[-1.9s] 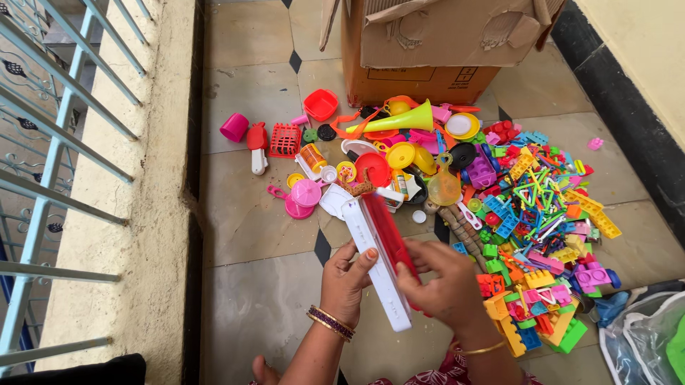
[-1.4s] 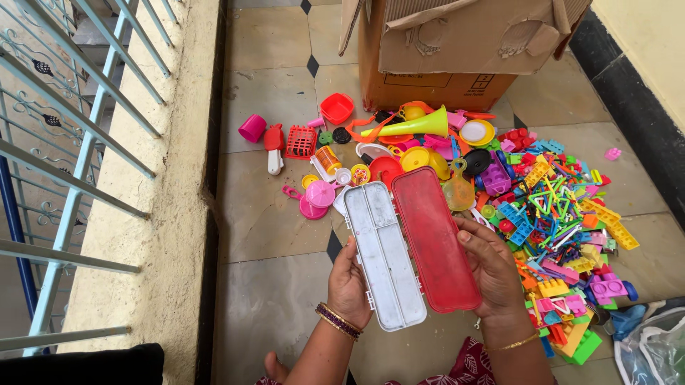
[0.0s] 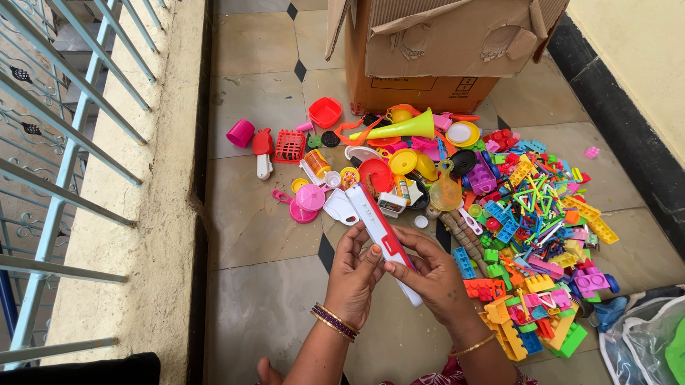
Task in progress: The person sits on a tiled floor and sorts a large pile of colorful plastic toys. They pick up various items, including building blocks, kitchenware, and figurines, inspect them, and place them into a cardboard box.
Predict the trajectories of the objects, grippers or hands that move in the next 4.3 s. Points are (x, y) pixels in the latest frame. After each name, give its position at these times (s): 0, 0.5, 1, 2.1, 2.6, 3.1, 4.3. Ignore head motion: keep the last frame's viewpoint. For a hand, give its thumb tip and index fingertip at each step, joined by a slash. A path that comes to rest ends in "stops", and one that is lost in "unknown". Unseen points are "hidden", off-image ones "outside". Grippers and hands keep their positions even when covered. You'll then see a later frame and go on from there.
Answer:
red and white pencil case: (383, 242) (377, 239) (366, 232) outside outside hidden hidden
orange toy leopard figurine: (368, 192) (368, 192) hidden (350, 193) (390, 245) (419, 246) (424, 245)
left hand: (377, 246)/(369, 222) (377, 247)/(361, 220) (333, 231)/(325, 224) (284, 227)/(277, 222) (388, 255)/(372, 223) (391, 258)/(392, 246) (393, 256)/(389, 243)
right hand: (391, 269)/(392, 233) (385, 279)/(387, 231) (388, 250)/(382, 232) (364, 196)/(360, 191) (421, 251)/(416, 250) (436, 246)/(434, 223) (410, 275)/(442, 215)

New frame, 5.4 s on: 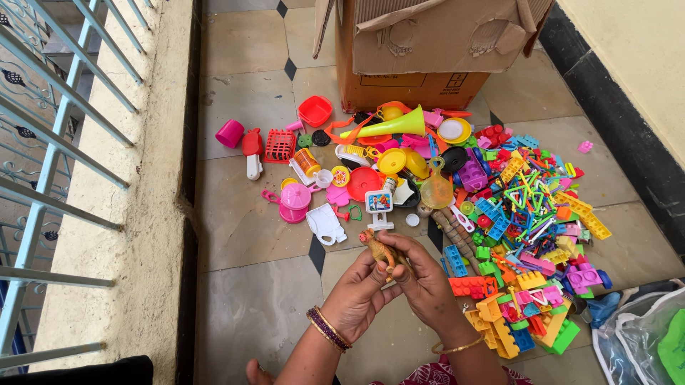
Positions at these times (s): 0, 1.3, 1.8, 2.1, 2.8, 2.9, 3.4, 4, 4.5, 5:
left hand: (382, 262)/(393, 241) (380, 258)/(376, 224) (388, 261)/(383, 223) (387, 259)/(382, 222) (375, 253)/(372, 224) (377, 255)/(374, 226) (389, 267)/(372, 226) (370, 255)/(368, 229) (387, 268)/(373, 230) (372, 257)/(366, 227)
right hand: (395, 270)/(384, 237) (405, 264)/(394, 234) (407, 256)/(394, 232) (405, 255)/(394, 229) (386, 273)/(386, 225) (387, 267)/(387, 224) (408, 249)/(390, 226) (381, 268)/(382, 225) (406, 247)/(387, 226) (382, 265)/(382, 225)

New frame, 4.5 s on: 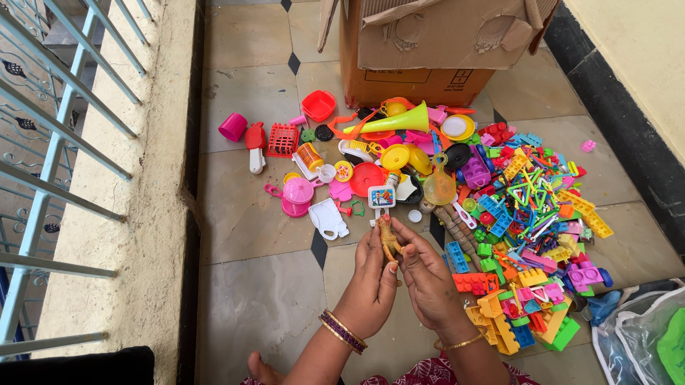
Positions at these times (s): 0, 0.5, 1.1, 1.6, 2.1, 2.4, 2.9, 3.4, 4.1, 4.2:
orange toy leopard figurine: (389, 240) (380, 239) (381, 241) (380, 240) (375, 240) (384, 241) (379, 239) (382, 247) (376, 247) (376, 247)
left hand: (392, 265)/(378, 226) (378, 253)/(372, 223) (382, 259)/(371, 226) (382, 261)/(371, 226) (370, 254)/(365, 227) (385, 263)/(372, 228) (375, 255)/(370, 225) (373, 249)/(375, 229) stops
right hand: (411, 244)/(393, 222) (388, 261)/(388, 222) (397, 253)/(386, 225) (399, 253)/(386, 226) (386, 261)/(382, 225) (405, 249)/(389, 226) (391, 259)/(385, 224) (418, 235)/(403, 227) (406, 246)/(403, 232) (406, 247)/(403, 232)

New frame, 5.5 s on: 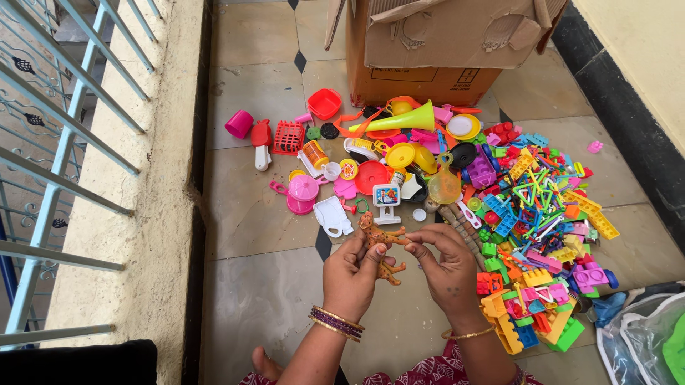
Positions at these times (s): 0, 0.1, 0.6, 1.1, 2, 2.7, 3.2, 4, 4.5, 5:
orange toy leopard figurine: (381, 244) (381, 244) (386, 247) (394, 244) (363, 234) (362, 234) (360, 232) (367, 247) outside hidden
white toy monitor with cartoon sticker: (386, 200) (386, 200) (386, 200) (386, 200) (386, 200) (386, 200) (386, 200) (386, 200) (386, 200) (369, 204)
left hand: (382, 245)/(381, 231) (382, 247)/(383, 233) (389, 254)/(386, 233) (395, 259)/(387, 235) (366, 234)/(363, 216) (356, 229)/(365, 221) (358, 231)/(363, 217) (367, 241)/(358, 234) (323, 223)/(323, 219) (315, 218)/(314, 214)
right hand: (407, 247)/(409, 235) (410, 245)/(411, 232) (414, 243)/(420, 222) (413, 246)/(411, 235) (407, 252)/(403, 230) (383, 271)/(396, 250) (382, 270)/(395, 263) (373, 269)/(374, 249) (467, 38)/(499, 20) (357, 214)/(382, 189)

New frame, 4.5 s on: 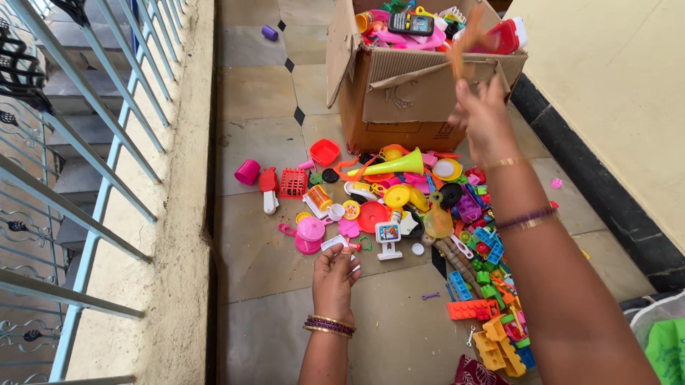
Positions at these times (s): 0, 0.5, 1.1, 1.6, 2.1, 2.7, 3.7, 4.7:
white toy monitor with cartoon sticker: (389, 237) (379, 233) (411, 267) (343, 252) (337, 248) (350, 256) (383, 247) hidden
black oval mirror: (409, 224) (409, 224) (409, 224) (409, 224) (409, 214) (441, 228) (421, 269) (418, 266)
left hand: (346, 250)/(343, 247) (338, 246)/(336, 242) (403, 271)/(395, 252) (337, 253)/(334, 251) (338, 248)/(335, 248) (354, 261)/(330, 244) (403, 263)/(392, 246) (404, 259)/(385, 232)
right hand: (462, 92)/(485, 78) (368, 243)/(389, 219) (426, 266)/(411, 248) (407, 267)/(414, 257) (393, 239)/(404, 215) (449, 249)/(445, 222) (452, 280)/(434, 262) (450, 282)/(437, 262)

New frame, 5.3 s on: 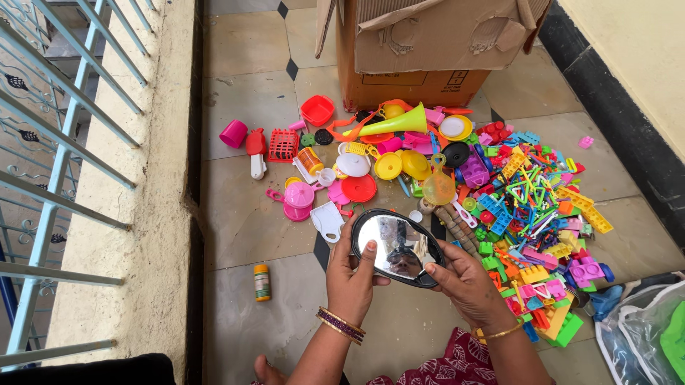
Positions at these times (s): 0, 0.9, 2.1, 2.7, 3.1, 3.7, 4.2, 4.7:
black oval mirror: (398, 248) (400, 249) (382, 255) (381, 260) (384, 254) (249, 208) (227, 214) (240, 218)
small yellow bottle with orange cap: (262, 282) (262, 282) (262, 282) (262, 282) (262, 282) (262, 282) (300, 246) (328, 219)
left hand: (373, 240)/(358, 213) (376, 243)/(361, 218) (351, 235)/(350, 231) (356, 237)/(355, 225) (379, 251)/(356, 219) (222, 219)/(221, 219) (204, 231)/(205, 235) (216, 232)/(215, 237)
right hand: (430, 266)/(421, 243) (424, 270)/(421, 242) (410, 271)/(408, 240) (412, 262)/(402, 247) (422, 252)/(410, 237) (269, 315)/(265, 286) (261, 260)/(273, 231) (323, 238)/(328, 221)

